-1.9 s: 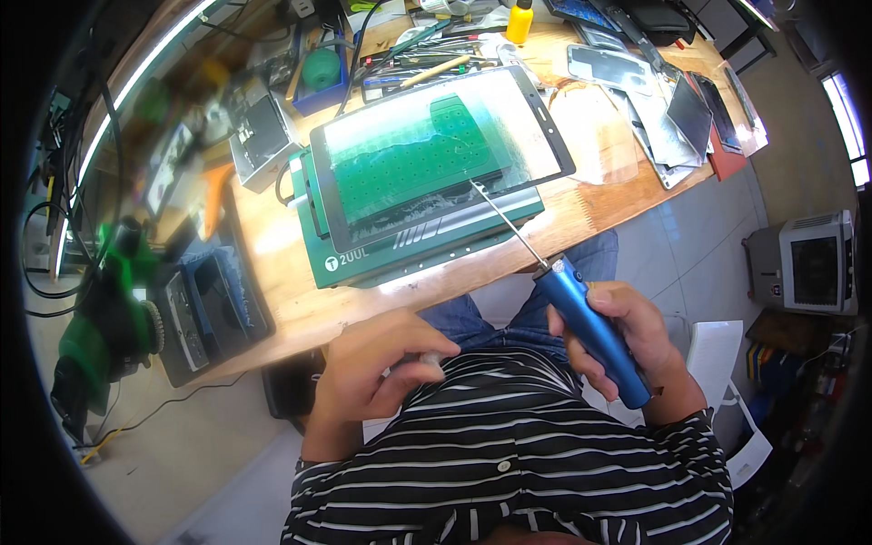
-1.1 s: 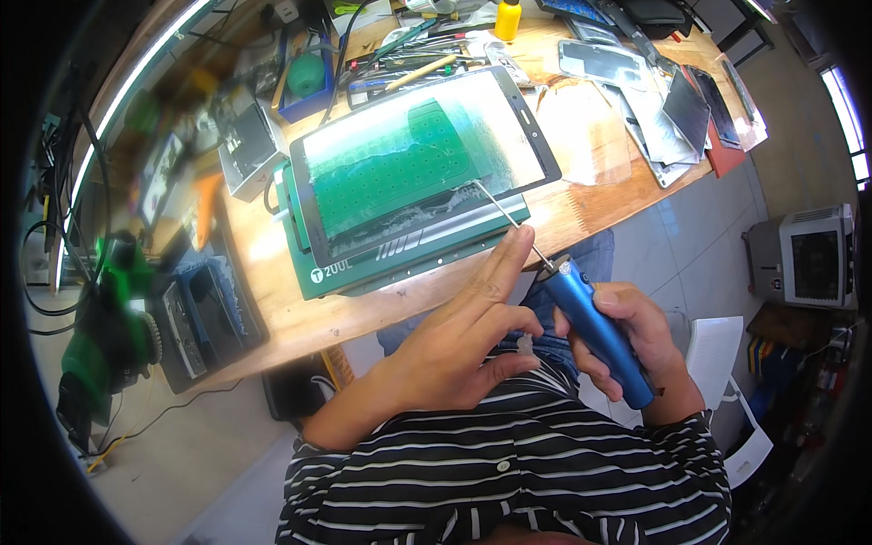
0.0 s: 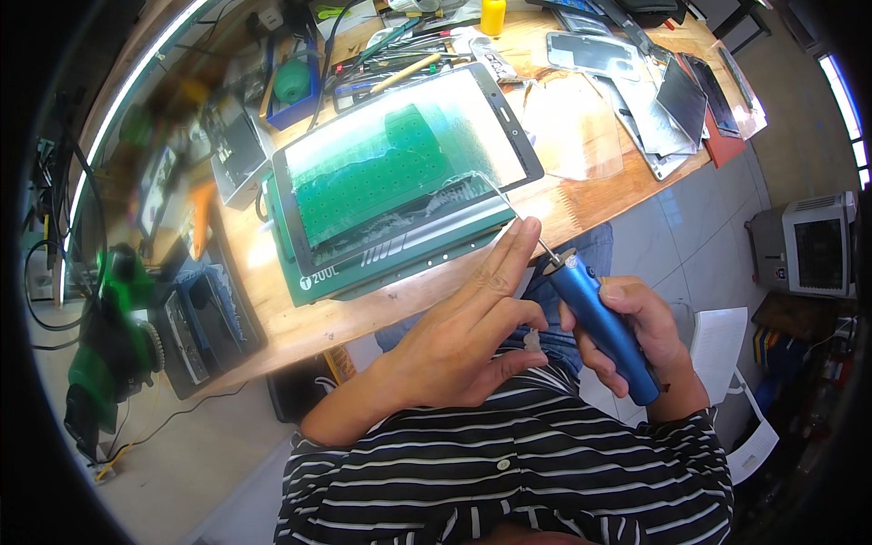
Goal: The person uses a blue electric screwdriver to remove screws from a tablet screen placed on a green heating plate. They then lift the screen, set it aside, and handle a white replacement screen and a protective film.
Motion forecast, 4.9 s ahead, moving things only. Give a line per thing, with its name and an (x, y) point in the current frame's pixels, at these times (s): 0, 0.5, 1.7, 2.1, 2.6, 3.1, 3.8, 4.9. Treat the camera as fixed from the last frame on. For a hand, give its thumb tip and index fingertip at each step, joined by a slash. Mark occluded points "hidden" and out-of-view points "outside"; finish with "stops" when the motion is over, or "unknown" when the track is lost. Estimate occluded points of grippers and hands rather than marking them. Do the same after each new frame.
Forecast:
blue electric rotary tool: (601, 326) (608, 326) (624, 323) (644, 326) (615, 408) (610, 334) (558, 330) (589, 321)
small grey wad of adhesive: (533, 341) (541, 340) hidden (546, 338) (470, 377) (377, 415) (480, 345) (531, 352)
right hand: (608, 283)/(564, 326) (616, 281)/(574, 324) (634, 276)/(589, 318) (654, 292)/(614, 327) (622, 432)/(601, 419) (623, 299)/(569, 333) (564, 282)/(523, 327) (597, 272)/(550, 316)

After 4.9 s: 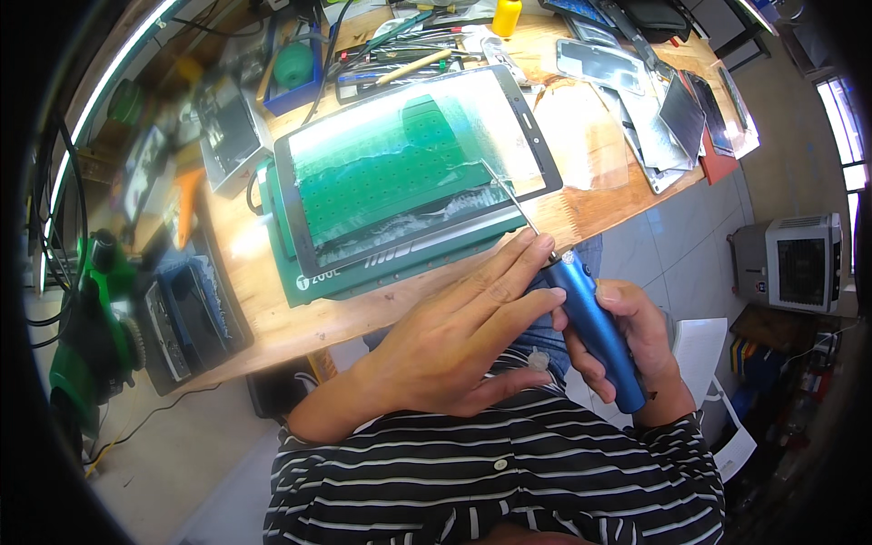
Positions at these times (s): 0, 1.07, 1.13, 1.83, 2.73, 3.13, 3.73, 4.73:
blue electric rotary tool: (594, 330) (626, 349) (629, 349) (623, 430) (662, 376) (554, 329) (564, 325) hidden
small grey wad of adhesive: (538, 360) hidden hidden hidden hidden (465, 363) hidden (536, 331)
left hand: (536, 376)/(564, 289) (505, 370)/(514, 341) (493, 368)/(497, 351) (479, 449)/(486, 435) (387, 432)/(387, 418) (478, 376)/(478, 314) (499, 342)/(523, 277) (533, 353)/(563, 266)
right hand: (604, 283)/(555, 324) (633, 308)/(586, 343) (636, 313)/(591, 347) (626, 449)/(602, 439) (652, 405)/(612, 396) (561, 275)/(509, 322) (571, 267)/(516, 314) unknown

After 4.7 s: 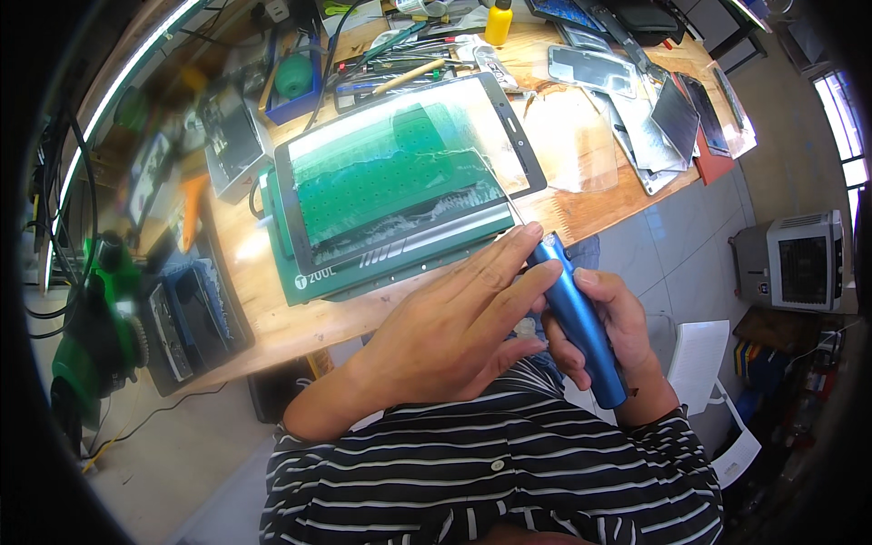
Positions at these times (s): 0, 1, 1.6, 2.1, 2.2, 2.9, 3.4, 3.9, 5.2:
blue electric rotary tool: hidden (594, 332) (599, 340) (607, 346) (610, 346) (585, 427) (543, 343) (513, 330) (544, 318)
small grey wad of adhesive: (525, 328) (546, 346) (555, 352) hidden hidden hidden hidden hidden hidden
left hand: (523, 351)/(549, 264) (546, 363)/(574, 284) (551, 373)/(581, 294) (499, 272)/(524, 207) (502, 214)/(530, 167) (442, 457)/(426, 451) (316, 378)/(293, 337) (387, 334)/(390, 287) (453, 329)/(465, 270)

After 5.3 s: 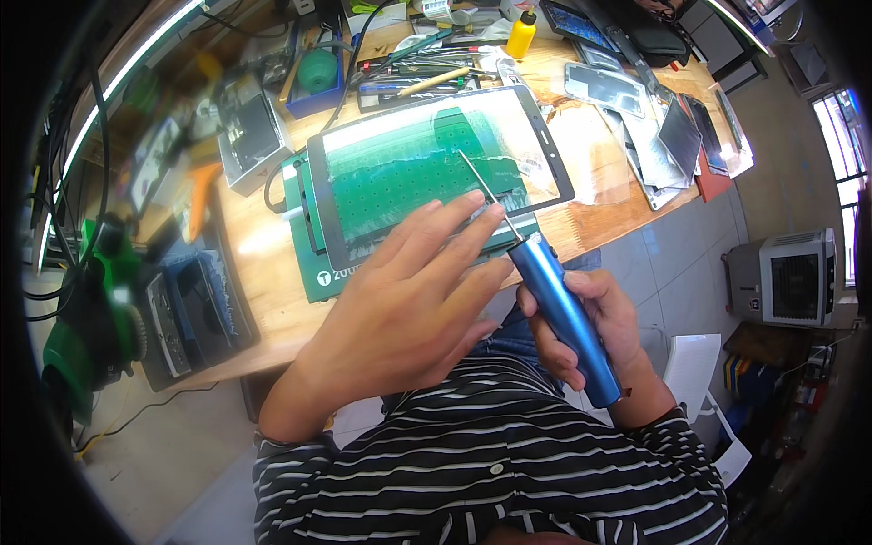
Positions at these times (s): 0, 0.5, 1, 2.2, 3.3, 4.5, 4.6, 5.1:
blue electric rotary tool: (567, 320) (579, 317) hidden (605, 319) (611, 328) (668, 384) (682, 371) (579, 264)
small grey wad of adhesive: hidden (479, 305) (474, 309) (500, 302) hidden hidden hidden (393, 367)
left hand: (483, 328)/(501, 270) (479, 325)/(502, 249) (478, 327)/(491, 237) (504, 323)/(529, 235) (527, 343)/(569, 266) (423, 439)/(418, 430) (412, 426)/(405, 418) (423, 375)/(403, 359)

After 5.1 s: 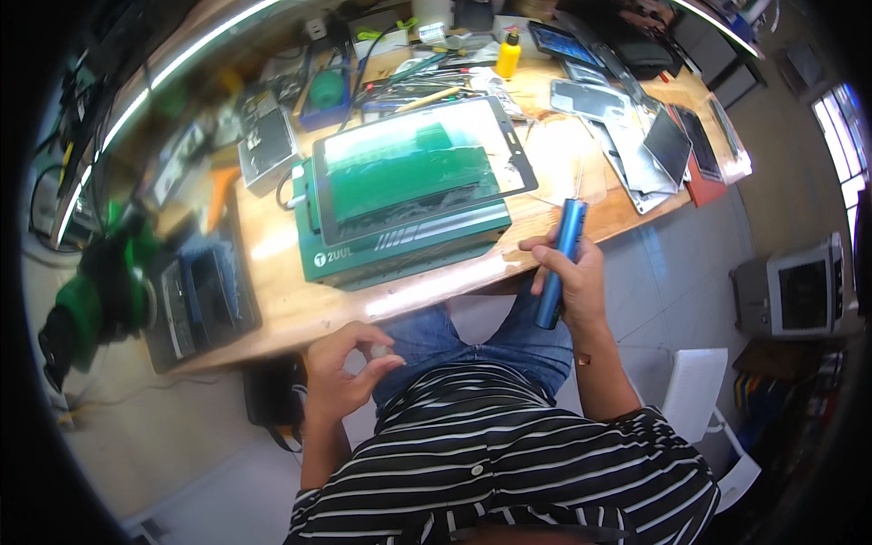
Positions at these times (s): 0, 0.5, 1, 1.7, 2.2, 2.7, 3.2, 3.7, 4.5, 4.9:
blue electric rotary tool: (560, 263) (543, 258) (555, 231) (532, 208) stops
left hand: (407, 362)/(389, 346) (461, 365)/(443, 376) (338, 430)/(341, 448) (371, 319)/(371, 338) (376, 320)/(374, 336) (382, 318)/(379, 330) (383, 324)/(380, 334) (388, 327)/(383, 334) (390, 333)/(386, 336) (392, 334)/(388, 334)
right hand: (540, 248)/(549, 236) (530, 250)/(522, 235) (543, 219)/(527, 216) (517, 191)/(504, 196) (511, 197)/(497, 197) (512, 197)/(498, 201) (510, 197)/(496, 194) (509, 197)/(495, 195) (517, 194)/(498, 192) (518, 191)/(499, 198)

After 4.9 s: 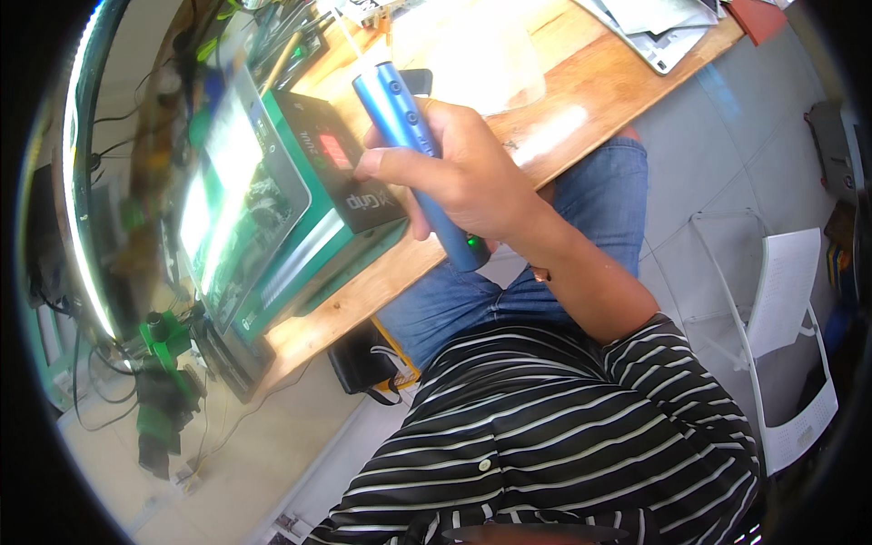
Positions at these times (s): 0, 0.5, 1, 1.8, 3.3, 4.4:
blue electric rotary tool: (418, 162) (648, 315) (596, 395) (642, 389) (661, 365) (624, 336)
left hand: (409, 299)/(407, 299) (390, 345)/(388, 342) (446, 349)/(443, 343) (443, 352)/(448, 342) (532, 356)/(521, 346) (542, 370)/(545, 361)
right hand: (367, 159)/(376, 162) (628, 376)/(619, 326) (584, 403)/(593, 388) (619, 398)/(624, 382) (640, 369)/(643, 367) (612, 353)/(607, 336)

